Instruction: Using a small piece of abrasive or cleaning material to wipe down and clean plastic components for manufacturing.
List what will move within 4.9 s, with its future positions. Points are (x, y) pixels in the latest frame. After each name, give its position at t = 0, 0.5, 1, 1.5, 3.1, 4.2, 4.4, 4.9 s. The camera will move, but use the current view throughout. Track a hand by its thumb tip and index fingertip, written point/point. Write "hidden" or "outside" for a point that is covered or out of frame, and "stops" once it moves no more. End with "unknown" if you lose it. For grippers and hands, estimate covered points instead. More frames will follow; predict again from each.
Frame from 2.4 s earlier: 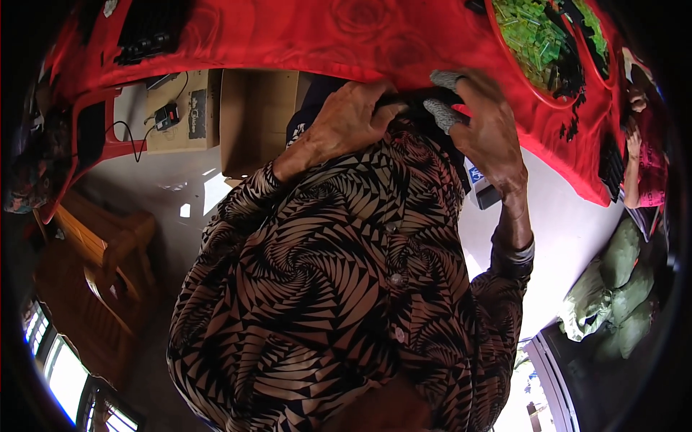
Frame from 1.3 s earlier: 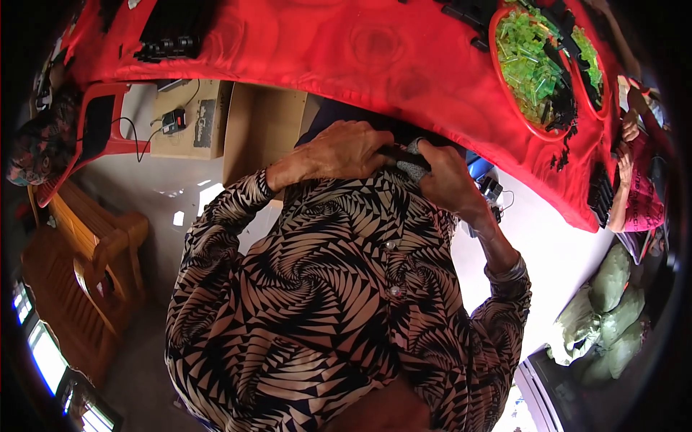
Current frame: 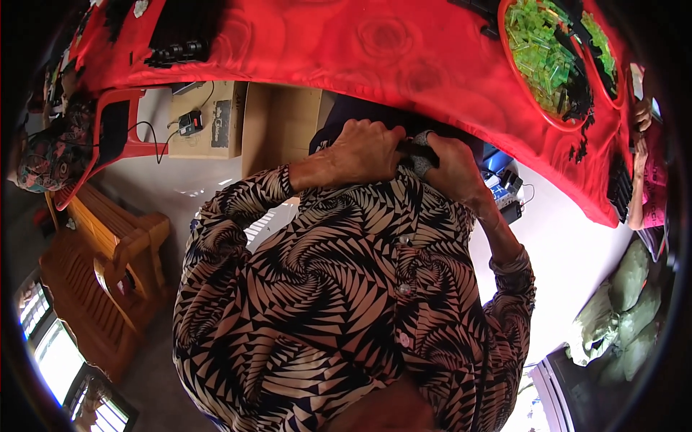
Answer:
black plastic level frame: (409, 148) (408, 113) (418, 80) (411, 75) (412, 66) (459, 85) (452, 47) (452, 45)
left hand: (396, 157)/(387, 146) (361, 92)/(344, 62) (427, 101)/(426, 86) (423, 96)/(419, 82) (424, 82)/(407, 57) (444, 120)/(439, 105) (441, 86)/(430, 73) (443, 87)/(421, 52)
right hand: (426, 163)/(421, 147) (452, 147)/(454, 132) (447, 122)/(450, 111) (443, 119)/(444, 103) (434, 108)/(467, 78) (483, 68)/(491, 29) (462, 62)/(470, 45) (461, 56)/(431, 40)

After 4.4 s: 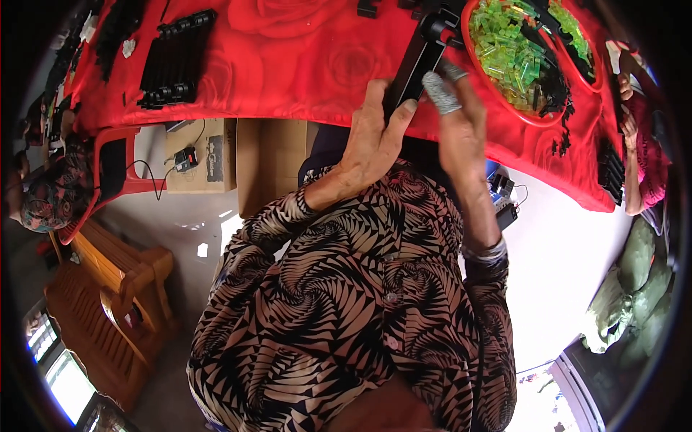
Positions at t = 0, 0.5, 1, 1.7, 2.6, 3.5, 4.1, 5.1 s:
black plastic level frame: (415, 67) (415, 64) (413, 68) (402, 72) (401, 68) (401, 76) (398, 77) (346, 45)
left hand: (410, 106)/(399, 95) (412, 107)/(387, 77) (406, 107)/(385, 76) (386, 77)/(398, 89) (383, 88)/(389, 88) (374, 81)/(388, 89) (375, 84)/(390, 92) (367, 98)/(338, 73)
right hand: (425, 80)/(432, 61) (422, 75)/(393, 64) (413, 74)/(384, 74) (430, 92)/(447, 53) (408, 102)/(410, 51) (406, 101)/(410, 41) (402, 97)/(413, 36) (456, 99)/(464, 80)

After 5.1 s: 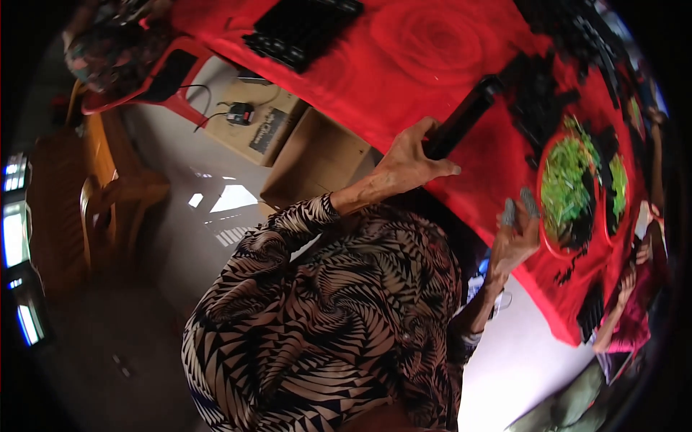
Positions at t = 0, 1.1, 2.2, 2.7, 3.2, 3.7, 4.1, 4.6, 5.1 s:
black plastic level frame: (463, 119) (337, 33) (343, 43) stops
black plastic level frame: (510, 73) (510, 73) (490, 113) (504, 185) (500, 211) (485, 209) (487, 213) (486, 216) (465, 211)
left hand: (454, 170)/(439, 134) (334, 52)/(320, 47) (472, 138)/(467, 116) (467, 212)/(469, 187) (466, 231)/(469, 211) (458, 201)/(461, 205) (464, 213)/(465, 209) (452, 208)/(460, 206) (462, 227)/(469, 209)
right hand: (510, 205)/(523, 194) (502, 196)/(509, 188) (497, 196)/(504, 190) (489, 209)/(500, 197) (546, 219)/(554, 210) (552, 189)/(549, 166) (560, 189)/(565, 175) (502, 233)/(513, 223) (494, 244)/(508, 226)

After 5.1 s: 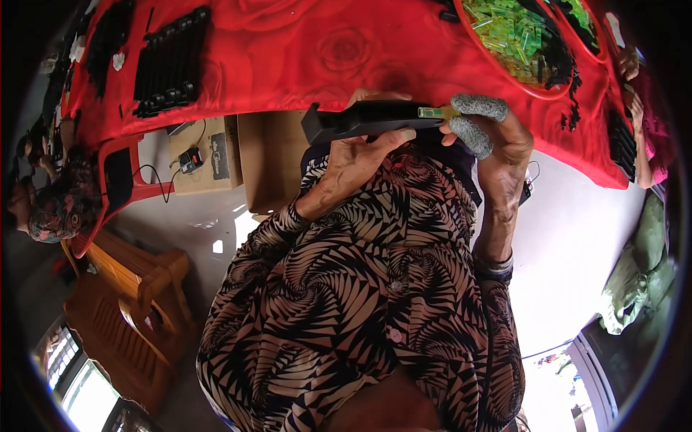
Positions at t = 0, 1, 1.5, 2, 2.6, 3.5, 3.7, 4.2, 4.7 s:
black plastic level frame: (373, 119) (414, 107) (405, 102) stops
small green bubble vial: (434, 111) (434, 91) (418, 100) hidden hidden hidden hidden hidden hidden
left hand: (411, 132)/(403, 109) (398, 121)/(398, 98) (387, 111)/(405, 110) (390, 117)/(406, 111) stops
right hand: (455, 129)/(457, 101) (440, 96)/(451, 81) (428, 96)/(435, 82) (420, 102)/(424, 92) (420, 110)/(423, 94) (422, 123)/(425, 104) (417, 126)/(422, 107) (416, 134)/(419, 116) (411, 143)/(419, 136)

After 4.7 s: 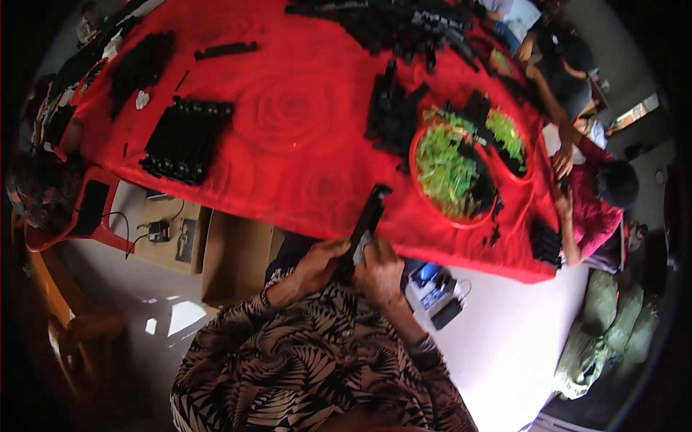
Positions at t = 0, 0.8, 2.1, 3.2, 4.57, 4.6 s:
left hand: (345, 243)/(356, 239) (349, 241)/(359, 239) (352, 242)/(359, 240) (351, 240)/(358, 237) (360, 253)/(358, 241) (359, 253)/(358, 241)
right hand: (362, 263)/(368, 258) (365, 262)/(365, 246) (365, 266)/(368, 243) (366, 268)/(371, 253) stops

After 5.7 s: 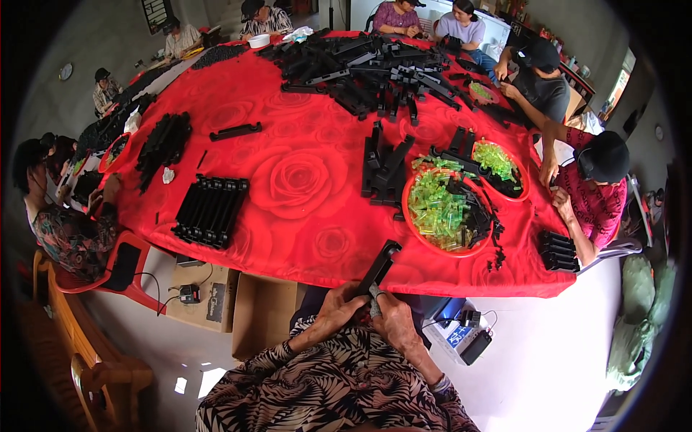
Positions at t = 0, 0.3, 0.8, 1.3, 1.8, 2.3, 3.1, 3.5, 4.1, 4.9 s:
black plastic level frame: (373, 276) (373, 280) (360, 302) (362, 310) (362, 312) (357, 308) (351, 252) (351, 236) (350, 260) (351, 267)
small green bubble vial: hidden hidden hidden hidden hidden hidden (354, 253) (354, 235) (356, 259) hidden
left hand: (365, 297)/(367, 288) (360, 297)/(356, 287) (357, 306)/(361, 294) (349, 325)/(355, 310) (350, 322)/(357, 308) (350, 319)/(351, 304) (348, 262)/(356, 254) (363, 252)/(359, 242) (331, 242)/(349, 248) (342, 262)/(344, 267)
right hand: (376, 317)/(374, 290) (381, 316)/(380, 294) (383, 319)/(374, 288) (378, 331)/(373, 315) (377, 330)/(370, 312) (379, 329)/(368, 305) (365, 295)/(365, 272) (369, 275)/(376, 244) (379, 284)/(381, 258) (369, 310)/(361, 276)

